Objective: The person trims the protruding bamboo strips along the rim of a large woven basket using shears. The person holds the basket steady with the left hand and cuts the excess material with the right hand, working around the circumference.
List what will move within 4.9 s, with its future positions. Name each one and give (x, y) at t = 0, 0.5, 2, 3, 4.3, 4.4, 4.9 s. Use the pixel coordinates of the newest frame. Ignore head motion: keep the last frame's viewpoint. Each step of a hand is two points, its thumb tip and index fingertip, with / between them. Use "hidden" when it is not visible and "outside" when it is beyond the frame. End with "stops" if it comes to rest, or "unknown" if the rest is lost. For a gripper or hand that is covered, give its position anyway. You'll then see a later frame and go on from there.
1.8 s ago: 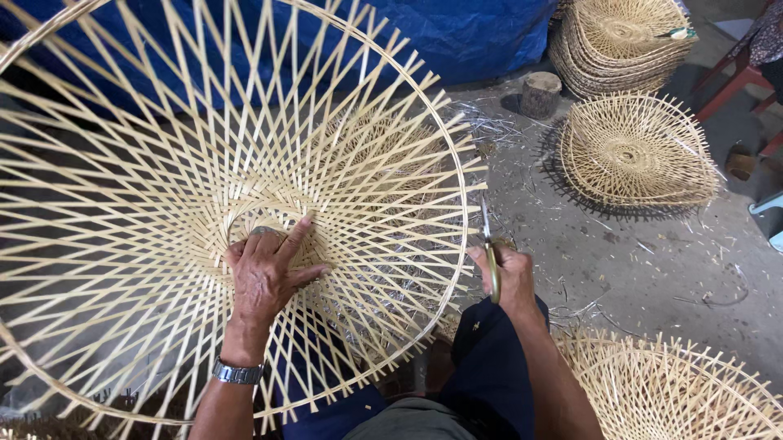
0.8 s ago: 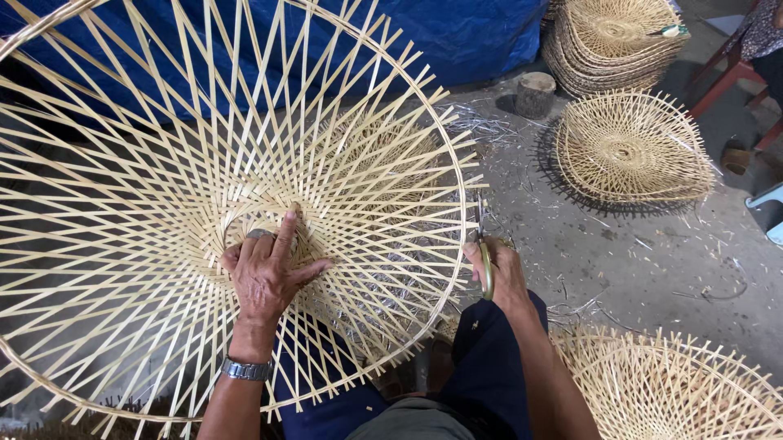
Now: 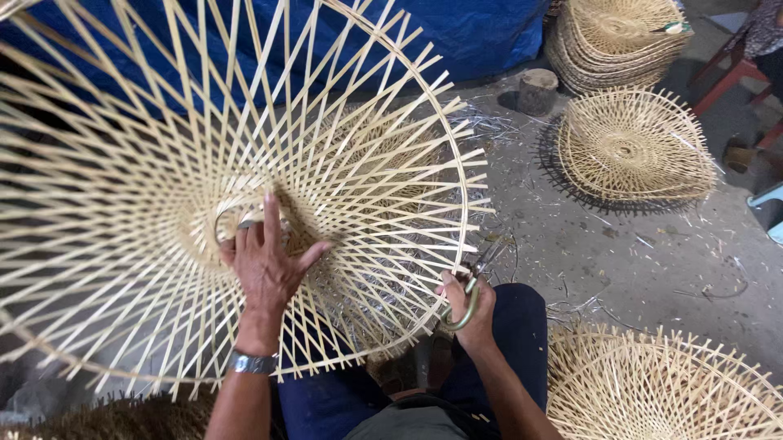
brass-handled shears: (473, 279) (487, 266) (477, 252) (476, 251) (475, 250) (475, 252) (478, 275)
left hand: (329, 249)/(270, 196) (333, 232)/(273, 182) (329, 247)/(276, 194) (329, 252)/(274, 197) (326, 264)/(282, 202) (325, 263)/(283, 203) (330, 253)/(288, 199)
right hand: (448, 279)/(447, 284) (475, 269)/(474, 269) (462, 252)/(464, 266) (464, 252)/(464, 265) (461, 250)/(468, 271) (463, 253)/(467, 273) (465, 272)/(456, 273)

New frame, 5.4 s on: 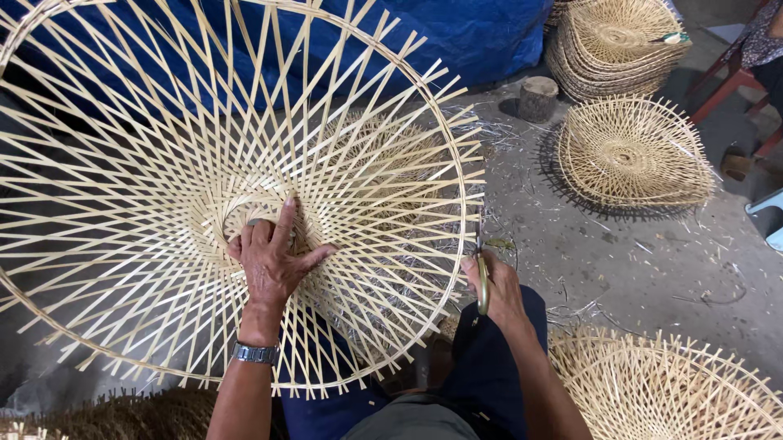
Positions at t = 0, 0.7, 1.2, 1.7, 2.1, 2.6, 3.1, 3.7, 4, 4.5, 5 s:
left hand: (337, 254)/(296, 202) (329, 260)/(291, 204) (330, 262)/(293, 205) (328, 265)/(297, 206) (330, 270)/(302, 211) (327, 269)/(300, 210) (324, 277)/(303, 218) stops
right hand: (466, 260)/(469, 261) (473, 264)/(473, 274) (465, 256)/(469, 271) (468, 268)/(467, 280) (466, 256)/(470, 271) (466, 256)/(469, 272) (464, 258)/(467, 271) (464, 258)/(467, 271) (465, 259)/(469, 275) (468, 258)/(474, 279) (466, 254)/(470, 265)

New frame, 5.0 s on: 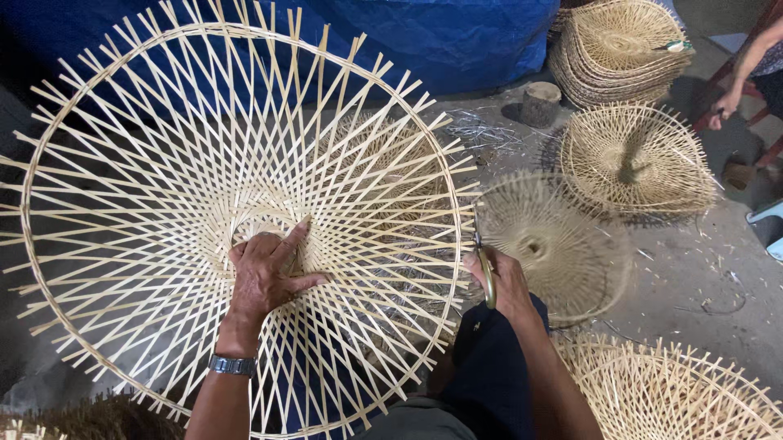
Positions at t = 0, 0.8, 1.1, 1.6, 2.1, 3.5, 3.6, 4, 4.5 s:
left hand: (326, 284)/(309, 224) (322, 286)/(306, 226) (320, 290)/(306, 231) (322, 282)/(311, 227) (320, 280)/(311, 229) (340, 260)/(303, 207) (340, 260)/(304, 206) (340, 262)/(304, 211) (338, 266)/(303, 217)
right hand: (468, 257)/(472, 269) (465, 262)/(480, 281) (464, 273)/(473, 290) (470, 264)/(472, 277) (468, 266)/(472, 283) (465, 263)/(470, 279) (465, 262)/(469, 278) (462, 265)/(471, 284) (469, 267)/(473, 276)

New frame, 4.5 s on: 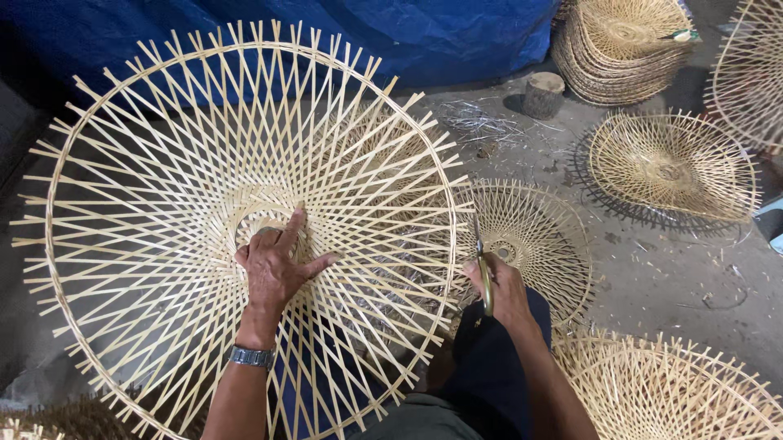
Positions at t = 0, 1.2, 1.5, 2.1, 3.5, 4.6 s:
left hand: (338, 262)/(303, 213) (336, 265)/(310, 211) (339, 266)/(314, 212) (333, 272)/(311, 220) (336, 272)/(316, 221) (331, 259)/(299, 206)
right hand: (470, 264)/(474, 273) (476, 263)/(480, 270) (469, 252)/(478, 270) (465, 254)/(484, 274) (469, 251)/(479, 272) (458, 274)/(468, 281)

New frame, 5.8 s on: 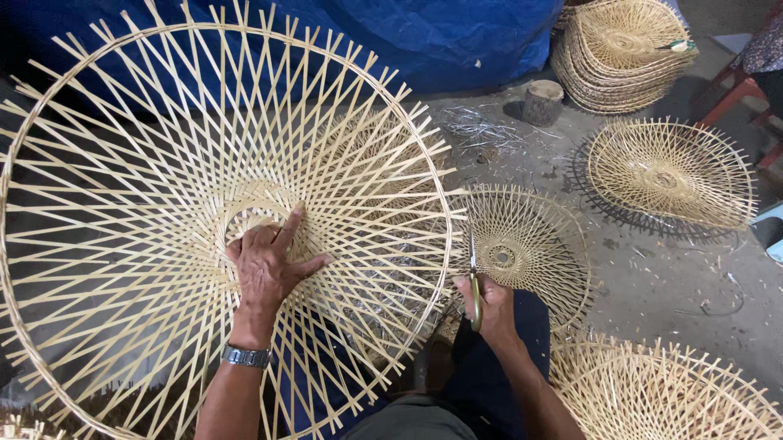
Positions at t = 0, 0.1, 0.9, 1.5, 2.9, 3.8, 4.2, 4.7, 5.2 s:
large woven bamboo basket: (250, 225) (249, 226) (257, 227) (261, 225) (266, 228) (271, 226) (268, 221) (271, 207) (269, 206)
brass-handled shears: (473, 276) (476, 274) (473, 266) (477, 257) (478, 257) (483, 281) (494, 282) (487, 268) (484, 262)
left hand: (332, 264)/(304, 210) (332, 265)/(303, 213) (337, 269)/(308, 216) (338, 270)/(314, 217) (339, 279)/(322, 222) (344, 270)/(316, 216) (353, 257)/(311, 207) (352, 252)/(320, 198) (349, 252)/(318, 198)
right hand: (460, 279)/(465, 298) (461, 276)/(467, 287) (459, 268)/(462, 286) (463, 257)/(475, 271) (461, 258)/(479, 275) (456, 279)/(454, 278) (484, 279)/(478, 276) (475, 267)/(476, 275) (469, 264)/(477, 281)

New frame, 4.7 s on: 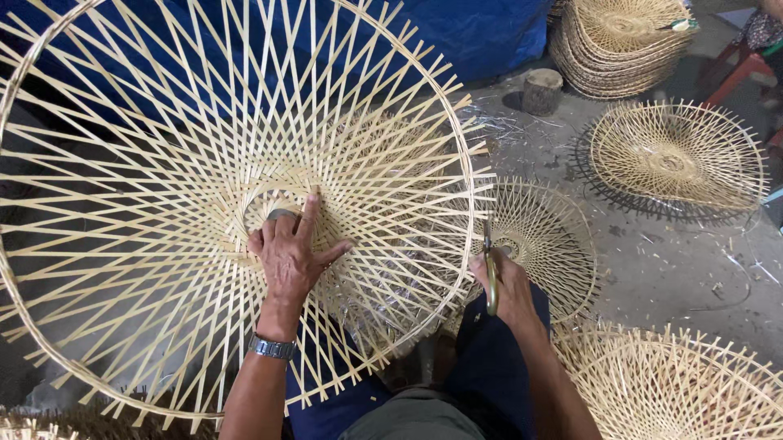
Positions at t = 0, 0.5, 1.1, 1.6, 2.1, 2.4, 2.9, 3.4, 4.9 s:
large woven bamboo basket: (269, 205) (268, 205) (265, 210) (266, 214) (264, 217) (264, 219) (263, 223) (257, 221) (255, 223)
brass-handled shears: (489, 262) (486, 255) (489, 257) (487, 249) (486, 249) (485, 248) (490, 252) (486, 249) (488, 235)
left hand: (353, 249)/(318, 196) (350, 250)/(316, 196) (345, 252)/(311, 198) (347, 260)/(316, 204) (347, 261)/(314, 206) (347, 264)/(314, 208) (346, 263)/(311, 210) (340, 267)/(309, 213) (337, 270)/(306, 216)
right hand: (477, 260)/(478, 268) (471, 258)/(479, 275) (476, 260)/(479, 275) (476, 251)/(482, 266) (471, 251)/(485, 268) (468, 251)/(487, 267) (474, 257)/(482, 276) (473, 249)/(482, 264) (473, 238)/(477, 257)

